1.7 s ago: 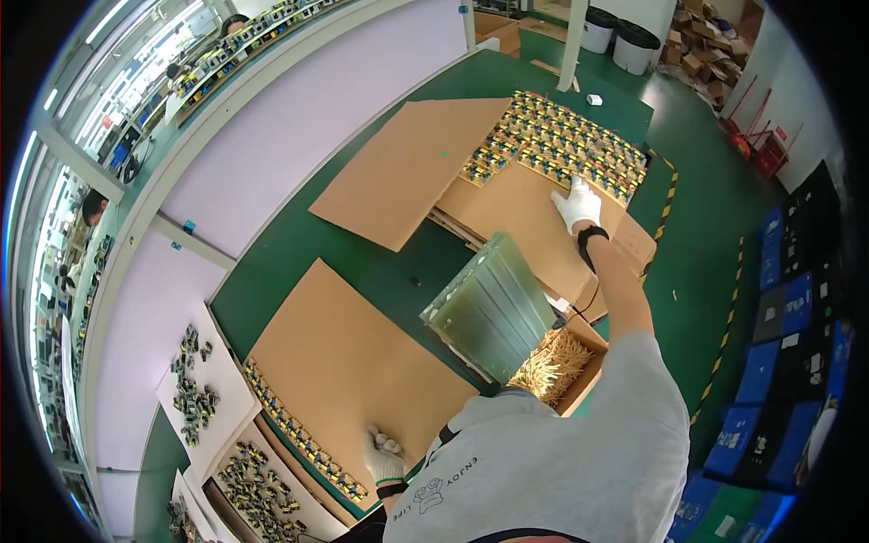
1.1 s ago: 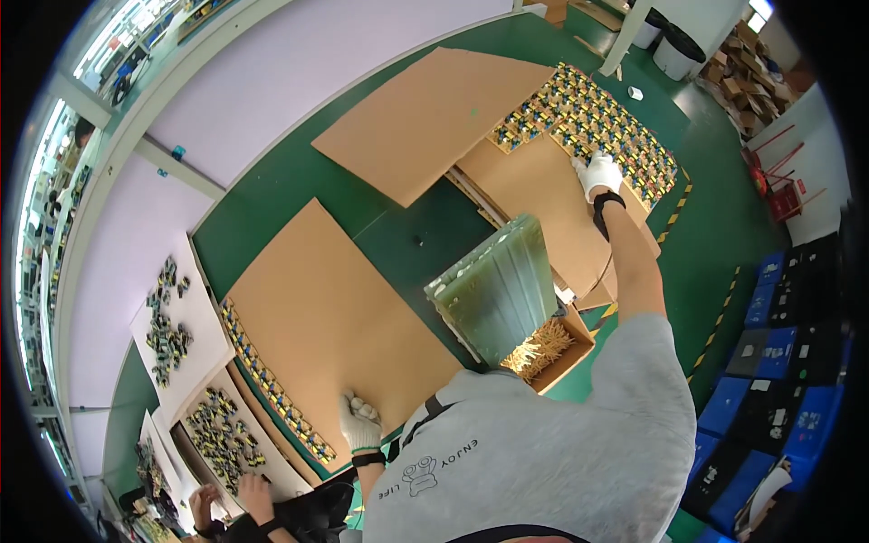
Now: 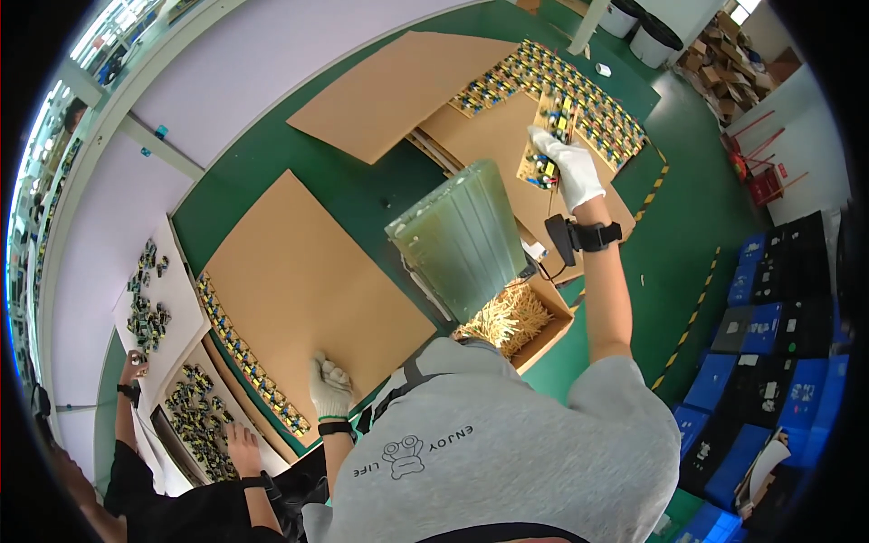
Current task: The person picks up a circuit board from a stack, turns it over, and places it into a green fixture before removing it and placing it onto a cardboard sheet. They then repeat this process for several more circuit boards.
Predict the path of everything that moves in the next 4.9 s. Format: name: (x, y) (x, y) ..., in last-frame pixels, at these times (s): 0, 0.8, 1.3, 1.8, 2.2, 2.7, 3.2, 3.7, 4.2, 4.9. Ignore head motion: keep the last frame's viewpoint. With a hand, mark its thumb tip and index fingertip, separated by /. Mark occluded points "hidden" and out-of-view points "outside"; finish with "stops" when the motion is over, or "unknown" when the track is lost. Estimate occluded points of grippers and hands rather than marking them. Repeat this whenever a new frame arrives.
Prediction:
yellow circuit board panel: (547, 137) (567, 176) (583, 207) (551, 174) (457, 190) (457, 192) (500, 249) (330, 397) (498, 255) (496, 248)
left hand: (313, 358)/(321, 361) (511, 346)/(492, 296) (497, 376)/(489, 313) (489, 363)/(473, 303) (468, 335)/(452, 285) (467, 344)/(453, 297) (469, 348)/(454, 301) (408, 354)/(398, 326) (386, 335)/(372, 308) (329, 288)/(340, 281)
right hand: (538, 141)/(530, 132) (541, 175)/(569, 147) (606, 213)/(623, 189) (455, 210)/(495, 173) (400, 202)/(419, 185) (421, 199)/(434, 184) (443, 260)/(488, 210) (359, 396)/(342, 387) (483, 266)/(496, 259) (491, 259)/(502, 252)

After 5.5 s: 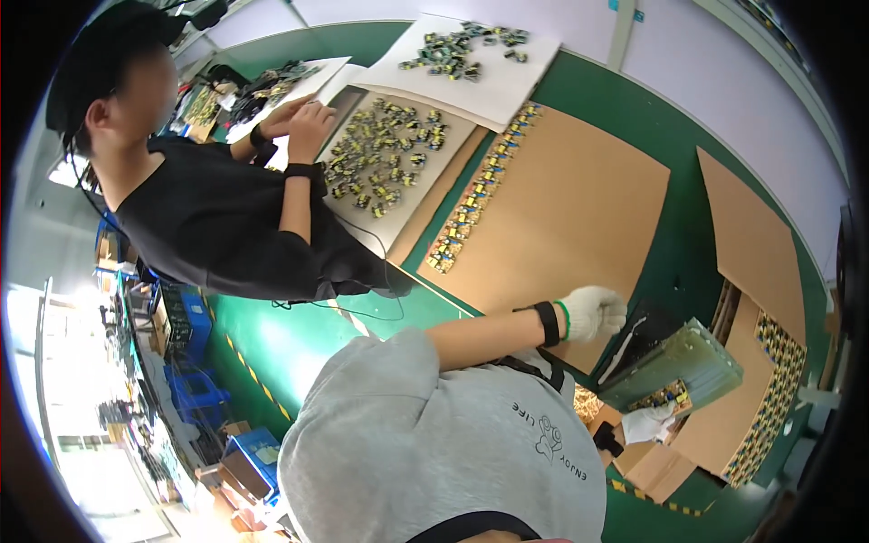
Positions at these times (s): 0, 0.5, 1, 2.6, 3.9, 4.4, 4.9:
yellow circuit board panel: (661, 399) (660, 393) (650, 393) (665, 395) (679, 530) stops
left hand: (615, 293)/(619, 299) (619, 312)/(621, 318) (658, 364)/(648, 360) (621, 349)/(623, 346) (604, 471)/(643, 439) (609, 467)/(638, 453) (594, 461)/(636, 451)
right hand: (670, 406)/(674, 405) (677, 404)/(679, 392) (648, 405)/(648, 397) (665, 397)/(667, 402) outside/(676, 532) outside/(687, 538) outside/(703, 531)

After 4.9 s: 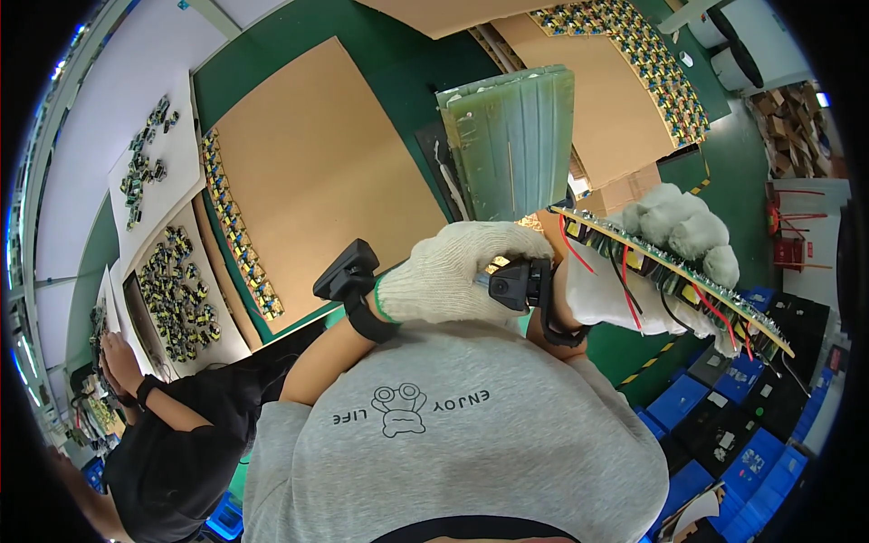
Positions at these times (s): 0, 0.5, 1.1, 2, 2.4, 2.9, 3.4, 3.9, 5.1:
yellow circuit board panel: (672, 278) (652, 215) (598, 147) (576, 145) (556, 136) (561, 137) (554, 131) (566, 133) (637, 194)
left hand: (510, 312)/(538, 256) (514, 309)/(528, 246) (510, 294)/(509, 236) (490, 261)/(494, 191) (478, 256)/(486, 194) (496, 268)/(500, 214) (486, 262)/(486, 235) (467, 268)/(476, 256) (501, 320)/(509, 235)
right hand: (688, 334)/(716, 253) (707, 263)/(702, 244) (572, 147)/(630, 141) (596, 174)/(613, 135) (565, 173)/(594, 131) (572, 162)/(622, 135) (577, 147)/(594, 117) (619, 133)/(600, 100) (706, 195)/(664, 166)

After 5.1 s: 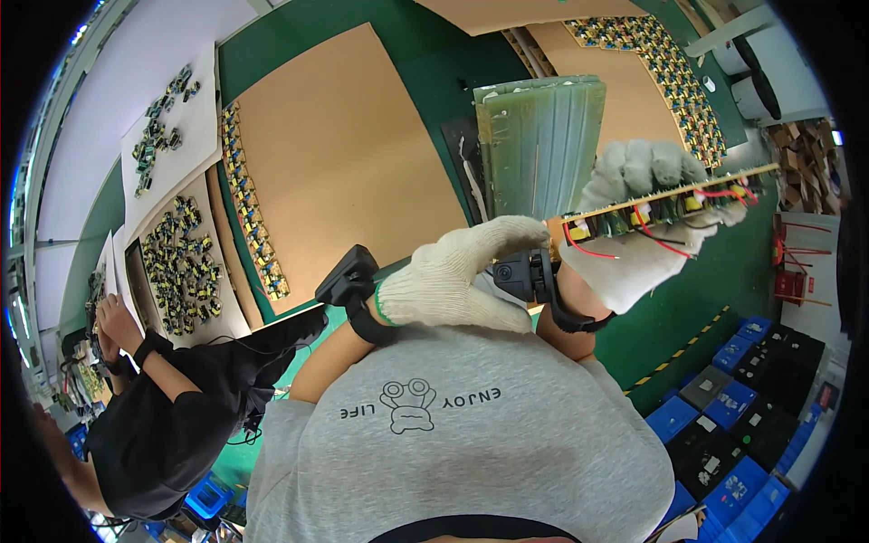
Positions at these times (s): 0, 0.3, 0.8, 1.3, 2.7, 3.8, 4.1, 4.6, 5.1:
yellow circuit board panel: (668, 206) (670, 219) (605, 160) (589, 141) (545, 134) (560, 142) (571, 142) (612, 153) (692, 214)
left hand: (521, 318)/(535, 235) (528, 313)/(536, 236) (520, 292)/(519, 233) (520, 289)/(512, 239) (494, 279)/(491, 221) (499, 283)/(499, 232) (501, 281)/(506, 225) (513, 284)/(519, 230) (510, 297)/(526, 237)
right hand: (730, 214)/(695, 182) (726, 241)/(695, 211) (604, 170)/(634, 163) (570, 147)/(619, 132) (561, 171)/(561, 140) (560, 153)/(589, 133) (548, 149)/(615, 131) (621, 153)/(671, 150) (734, 304)/(755, 278)

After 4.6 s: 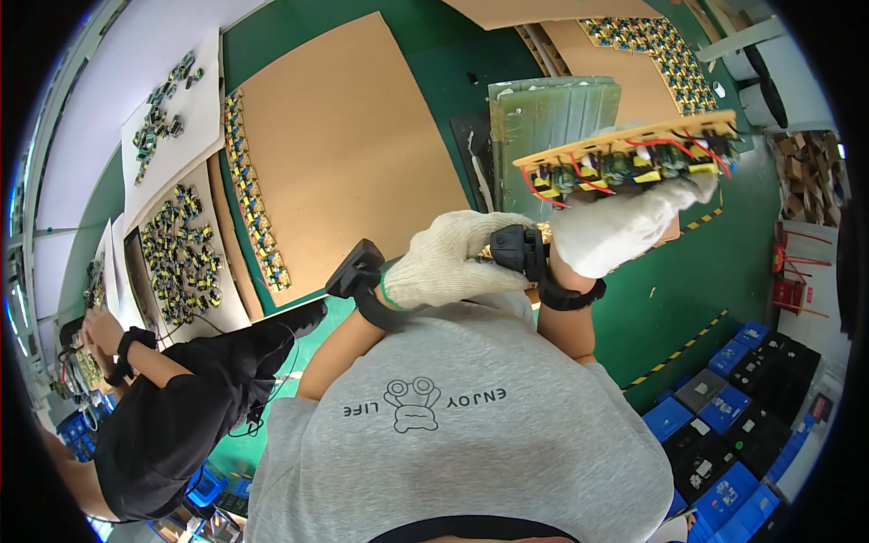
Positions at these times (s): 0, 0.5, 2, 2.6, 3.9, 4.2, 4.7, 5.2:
yellow circuit board panel: (627, 159) (704, 227) (676, 164) (641, 153) (580, 167) (580, 167) (560, 176) (516, 209)
left hand: (521, 286)/(529, 230) (518, 299)/(537, 240) (523, 296)/(533, 228) (496, 235)/(489, 196) (449, 199)/(443, 189) (455, 203)/(449, 192) (515, 204)/(513, 188) (510, 221)/(499, 207)
right hand: (637, 160)/(686, 160) (739, 319)/(761, 295) (720, 198)/(724, 157) (665, 159)/(669, 142) (583, 164)/(585, 163) (590, 160)/(585, 161) (595, 186)/(591, 168) (529, 222)/(546, 196)

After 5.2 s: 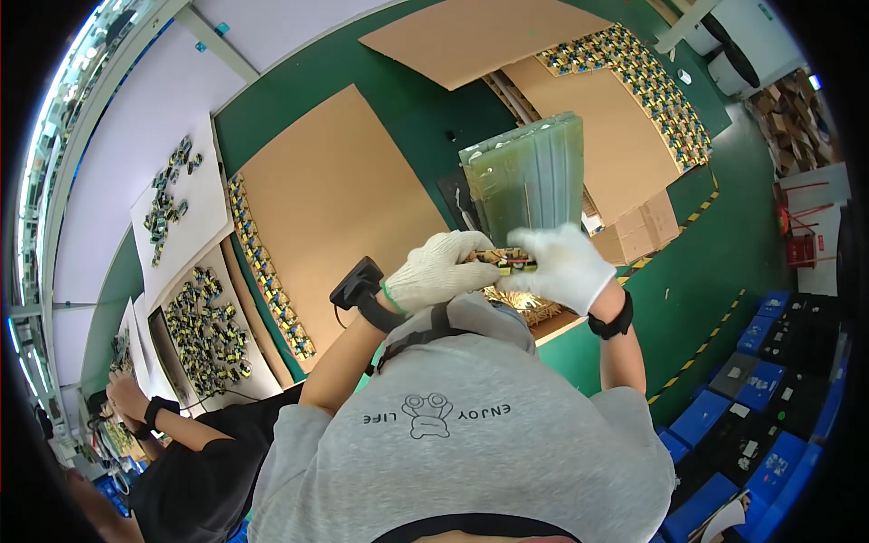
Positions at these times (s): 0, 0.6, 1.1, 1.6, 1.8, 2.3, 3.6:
yellow circuit board panel: (502, 259) (474, 254) (369, 285) (319, 299) (326, 301) (339, 303) (296, 248)
small circuit board: hidden hidden hidden (348, 269) (339, 253) (322, 221) (244, 171)
left hand: (497, 273)/(488, 260) (460, 263)/(455, 238) (348, 296)/(349, 279) (305, 307)/(313, 293) (312, 304)/(317, 295) (330, 301)/(332, 294) (278, 250)/(288, 248)
right hand: (516, 269)/(528, 241) (479, 280)/(489, 269) (373, 232)/(395, 256) (335, 221)/(338, 252) (322, 238)/(345, 232) (341, 219)/(337, 201) (274, 211)/(290, 226)

